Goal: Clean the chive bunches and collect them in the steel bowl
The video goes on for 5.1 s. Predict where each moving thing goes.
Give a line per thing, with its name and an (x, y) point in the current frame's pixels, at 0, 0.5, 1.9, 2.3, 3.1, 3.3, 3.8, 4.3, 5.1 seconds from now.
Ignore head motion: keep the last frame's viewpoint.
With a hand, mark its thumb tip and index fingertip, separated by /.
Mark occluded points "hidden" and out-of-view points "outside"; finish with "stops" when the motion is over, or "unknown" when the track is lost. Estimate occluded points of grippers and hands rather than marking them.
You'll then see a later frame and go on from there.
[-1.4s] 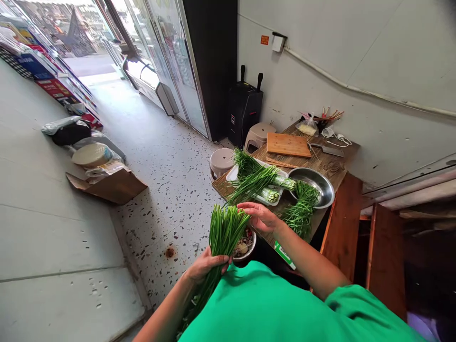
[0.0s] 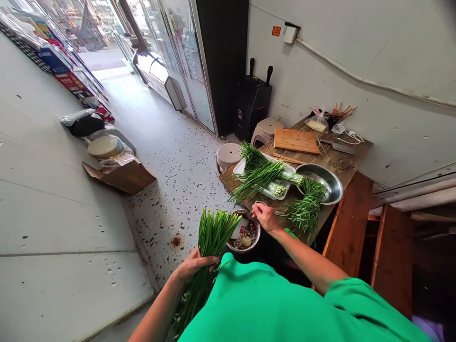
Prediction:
large chive bunch: (205, 263) (212, 249) (213, 241) (207, 246) (210, 244) (209, 249) (209, 251) (209, 249) (204, 249)
right hand: (251, 208)/(251, 211) (232, 217)/(231, 219) (253, 189)/(252, 195) (249, 184)/(250, 193) (230, 215)/(230, 212) (233, 220)/(235, 217) (233, 203)/(235, 206) (231, 213)/(232, 212) (256, 199)/(258, 205)

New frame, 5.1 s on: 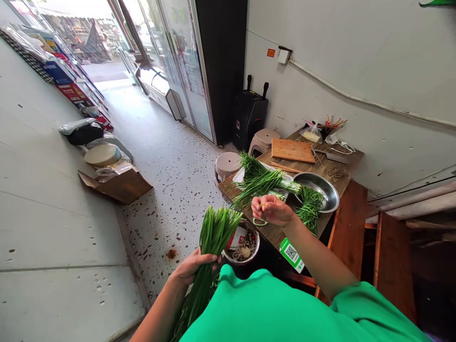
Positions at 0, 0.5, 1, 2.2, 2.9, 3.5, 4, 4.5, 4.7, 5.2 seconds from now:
large chive bunch: (208, 258) (201, 260) (206, 253) (280, 203) (311, 203) (309, 210) stops
small loose chive bunch: (259, 185) (259, 185) (259, 185) (259, 185) (259, 185) (262, 179) (260, 170) (253, 178) (256, 183) (232, 226)
left hand: (217, 258)/(218, 262) (207, 248)/(212, 250) (204, 236)/(220, 239) (308, 182)/(309, 182) (332, 186)/(324, 174) (276, 179)/(266, 169) (268, 173)/(268, 171) (266, 172)/(259, 173) (268, 180)/(262, 181) (245, 224)/(246, 222)
right hand: (260, 208)/(261, 213) (227, 229)/(229, 233) (224, 219)/(227, 215) (294, 207)/(289, 209) (324, 189)/(326, 194) (341, 198)/(342, 192) (332, 209)/(330, 204) (308, 218)/(302, 215) (290, 197)/(286, 189) (247, 204)/(241, 200)

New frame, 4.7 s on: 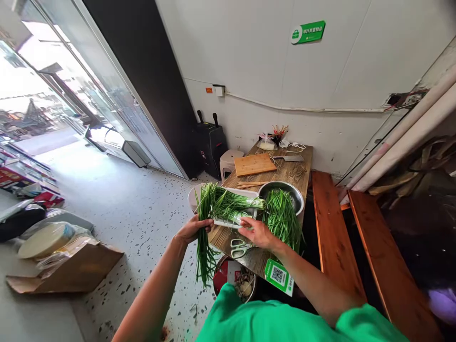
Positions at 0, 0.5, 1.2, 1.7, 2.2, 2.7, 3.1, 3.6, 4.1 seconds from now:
small loose chive bunch: (204, 228) (182, 294) (178, 328) (181, 337) outside (174, 336) (171, 338) outside outside
left hand: (213, 221)/(210, 224) (190, 289)/(198, 281) (188, 317)/(200, 295) (191, 315)/(199, 327) (190, 320)/(193, 324) (188, 321)/(191, 306) (186, 322)/(189, 305) (171, 321)/outside (172, 322)/outside
right hand: (237, 232)/(237, 222) (190, 263)/(188, 257) (188, 272)/(187, 258) (192, 277)/(190, 274) (204, 252)/(209, 253) (189, 288)/(191, 285) (189, 293)/(193, 286) (189, 297)/(189, 282) (193, 282)/(191, 280)

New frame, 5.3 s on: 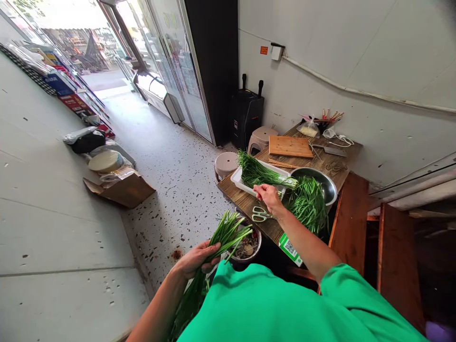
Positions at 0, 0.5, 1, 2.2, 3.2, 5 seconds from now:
small loose chive bunch: (208, 256) (204, 253) (212, 238) (248, 198) (313, 191) (308, 196)
wrapped chive bunch: (261, 173) (261, 173) (261, 173) (261, 173) (261, 173) (241, 185)
left hand: (221, 244)/(216, 254) (214, 237)/(214, 249) (220, 224)/(220, 232) (255, 187)/(258, 195) (320, 175)/(319, 169) (246, 159)/(239, 153)
right hand: (245, 194)/(245, 201) (235, 211)/(232, 208) (220, 216)/(216, 217) unknown

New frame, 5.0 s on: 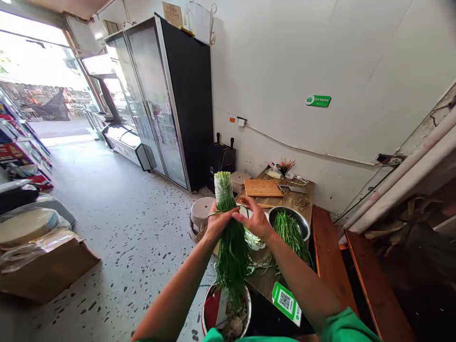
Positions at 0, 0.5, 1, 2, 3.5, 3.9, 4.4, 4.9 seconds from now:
wrapped chive bunch: (231, 233) (239, 248) (238, 239) (236, 262) (234, 271) (235, 269) (238, 276) (243, 277)
clear plastic wrap strip: (223, 187) (222, 196) (226, 201) (235, 214) (233, 222) (235, 221) (245, 223) (250, 225)
left hand: (240, 208)/(233, 202) (214, 200)/(234, 209) unknown
right hand: (235, 217)/(236, 203) (257, 200)/(253, 204) (249, 231)/(247, 212) (253, 216)/(251, 211) (242, 228)/(244, 222) (248, 227)/(245, 224) (252, 214)/(246, 216) (258, 228)/(257, 215)

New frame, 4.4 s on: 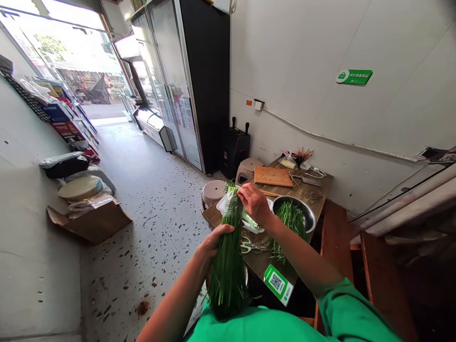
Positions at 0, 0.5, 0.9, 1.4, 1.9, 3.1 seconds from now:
wrapped chive bunch: (229, 250) (232, 250) (233, 245) (234, 244) (232, 245) (187, 274)
clear plastic wrap strip: (233, 202) (239, 205) (240, 200) (241, 201) (244, 201) (247, 206)
left hand: (233, 229)/(241, 227) (238, 229)/(246, 228) (246, 229)/(243, 225) (244, 228)/(244, 226) (243, 229)/(245, 226) (192, 269)/(212, 259)
right hand: (240, 194)/(234, 195) (245, 209)/(246, 196) (249, 208)/(249, 194) (254, 212)/(247, 204) (257, 213)/(254, 213) (276, 188)/(282, 188)

